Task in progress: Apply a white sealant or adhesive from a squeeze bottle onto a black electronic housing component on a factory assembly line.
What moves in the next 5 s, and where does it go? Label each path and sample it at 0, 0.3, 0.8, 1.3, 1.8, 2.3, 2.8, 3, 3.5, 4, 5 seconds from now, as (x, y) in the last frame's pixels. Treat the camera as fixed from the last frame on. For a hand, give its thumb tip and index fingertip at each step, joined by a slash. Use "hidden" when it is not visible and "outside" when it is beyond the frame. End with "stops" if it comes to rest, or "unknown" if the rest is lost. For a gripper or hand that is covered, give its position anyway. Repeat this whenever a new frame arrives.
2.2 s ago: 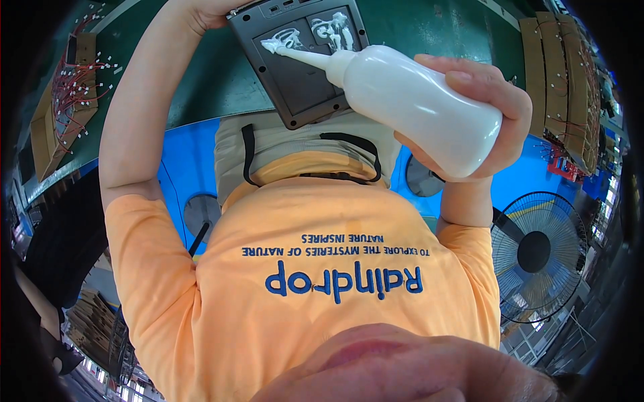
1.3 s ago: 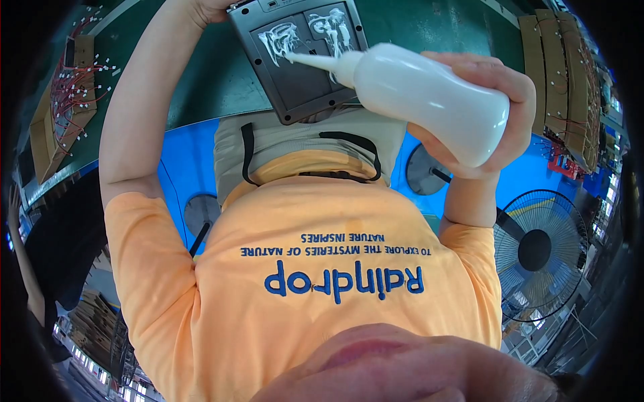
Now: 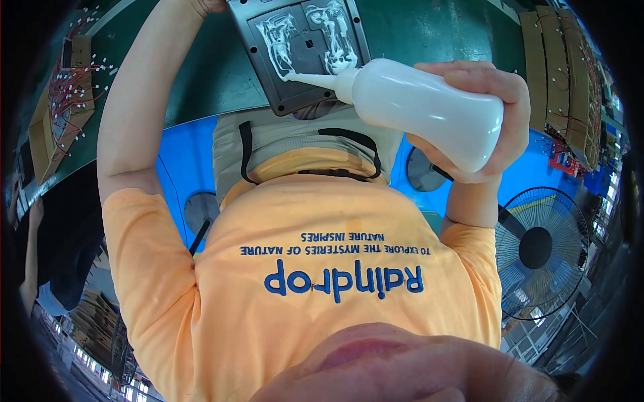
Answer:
white squeeze bottle: (423, 109) (433, 105) (423, 96) (422, 102) (436, 96) (413, 34) (436, 34) (439, 43) outside (467, 7) (498, 17)
black plastic housing: (302, 45) (302, 45) (304, 45) (305, 44) (303, 43) (302, 44) (306, 46) (300, 42) outside hidden hidden
right hand: (410, 129)/(455, 75) (416, 125)/(470, 73) (411, 123)/(460, 64) (410, 126)/(457, 59) (421, 121)/(465, 50) (376, 39)/outside (403, 43)/outside (439, 83)/outside (482, 1)/outside (493, 19)/outside (514, 30)/(482, 3)

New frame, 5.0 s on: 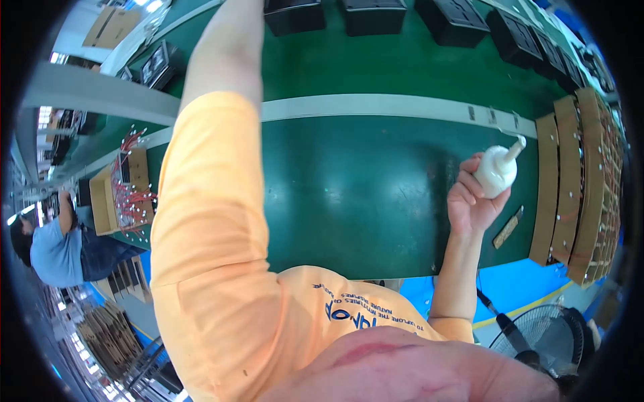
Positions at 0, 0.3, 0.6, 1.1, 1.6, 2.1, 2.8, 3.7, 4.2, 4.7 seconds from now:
white squeeze bottle: (496, 170) (491, 165) (489, 162) (454, 201) (334, 317) (313, 323) (313, 333) (311, 335) (311, 336) (317, 336)
black plastic housing: (295, 15) (296, 22) (260, 39) (271, 240) (265, 257) (269, 259) stops
left hand: outside outside outside/(262, 7) (221, 234)/(248, 215) (221, 260)/(251, 240) (222, 264)/(253, 243) (225, 265)/(254, 245) (231, 266)/(255, 253) stops
right hand: (511, 184)/(482, 153) (504, 176)/(477, 149) (503, 172)/(477, 145) (482, 216)/(444, 178) (327, 335)/(369, 306) (309, 329)/(331, 325) (311, 341)/(327, 336) (310, 343)/(316, 337) (309, 341)/(321, 336) (310, 343)/(333, 340)

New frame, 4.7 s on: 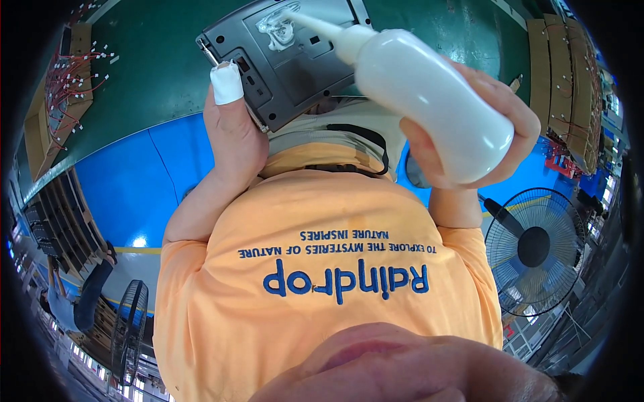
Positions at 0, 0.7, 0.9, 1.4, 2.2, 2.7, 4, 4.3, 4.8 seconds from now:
white squeeze bottle: (431, 103) (453, 93) (448, 98) (461, 87) (462, 87) (463, 99) (465, 80) (475, 63) (468, 62)
black plastic housing: (287, 57) (291, 51) (290, 51) (292, 49) (292, 49) (292, 47) (290, 43) (290, 38) (285, 24)
left hand: (217, 70)/(253, 59) (218, 68)/(251, 53) (218, 67)/(249, 51) (215, 67)/(246, 53) (213, 67)/(247, 50) (210, 65)/(245, 47) (211, 68)/(241, 48) (211, 58)/(241, 35) (205, 35)/(218, 15)
right hand: (401, 141)/(477, 87) (415, 115)/(509, 87) (413, 112)/(507, 80) (422, 100)/(509, 74) (428, 101)/(510, 73) (428, 108)/(507, 83) (447, 101)/(506, 66) (477, 84)/(495, 51) (497, 77)/(470, 47)

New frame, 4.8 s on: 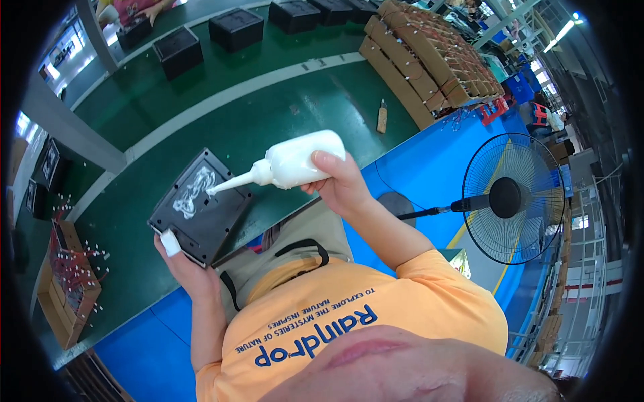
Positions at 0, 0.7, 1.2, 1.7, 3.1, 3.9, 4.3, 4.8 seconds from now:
white squeeze bottle: (302, 159) (296, 215) (289, 219) (287, 228) (294, 218) (289, 198) (278, 195) (271, 201)
black plastic housing: (201, 207) (203, 212) (204, 212) (204, 212) (202, 210) (210, 215) (216, 215) (218, 214)
left hand: (162, 234)/(163, 216) (165, 235)/(168, 223) (169, 236)/(169, 223) (168, 234)/(169, 223) (164, 233)/(166, 221) (170, 164)/(189, 165) (174, 164)/(200, 164) (174, 158)/(202, 156)
right hand: (319, 153)/(302, 144) (297, 242)/(310, 179) (291, 248)/(302, 191) (289, 253)/(296, 199) (294, 243)/(303, 187) (294, 223)/(295, 159) (277, 215)/(274, 154) (278, 224)/(266, 167)

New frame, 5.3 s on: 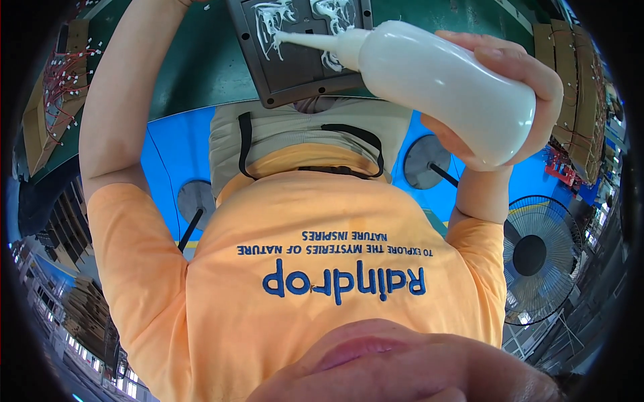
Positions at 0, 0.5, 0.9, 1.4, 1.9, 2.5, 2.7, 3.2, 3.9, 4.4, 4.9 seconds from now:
white squeeze bottle: (445, 88) (442, 89) (445, 87) (429, 98) (447, 93) (457, 100) (452, 93) (459, 98) (459, 5) outside outside
black plastic housing: (303, 35) (304, 33) (303, 31) (303, 29) (301, 29) (305, 28) (307, 28) (308, 28) (312, 14) outside hidden
right hand: (417, 115)/(492, 52) (415, 112)/(485, 43) (417, 111)/(488, 46) (406, 126)/(470, 54) (424, 121)/(489, 55) (435, 119)/(500, 59) (425, 113)/(496, 48) (430, 116)/(499, 48) (485, 15)/outside outside outside

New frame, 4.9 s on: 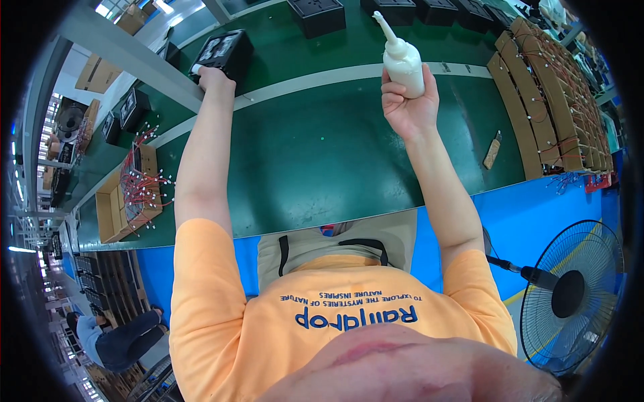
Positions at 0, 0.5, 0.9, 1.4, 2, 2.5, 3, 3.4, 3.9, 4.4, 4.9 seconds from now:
white squeeze bottle: (404, 66) (416, 67) (414, 67) (413, 68) (411, 69) (410, 69) (408, 66) (407, 66) (385, 114) (342, 162) (311, 206)
black plastic housing: (223, 57) (191, 69) (188, 73) (188, 73) (188, 73) (188, 73) (188, 73) (188, 73) (188, 73) hidden hidden
black plastic housing: (317, 15) (317, 15) (317, 15) (312, 17) (309, 30) (308, 33) (266, 93) (251, 182) (255, 186) (231, 200) (231, 208)
left hand: (199, 68)/(209, 68) (186, 71)/(193, 83) (277, 25)/(278, 32) outside/(276, 5) (267, 23)/(273, 42) (275, 23)/(288, 33) (221, 102)/(247, 93) (226, 179)/(254, 164) (235, 183)/(263, 168) (207, 190)/(235, 172) (206, 196)/(235, 177)
right hand: (426, 66)/(395, 59) (436, 68)/(410, 56) (435, 69)/(409, 58) unknown

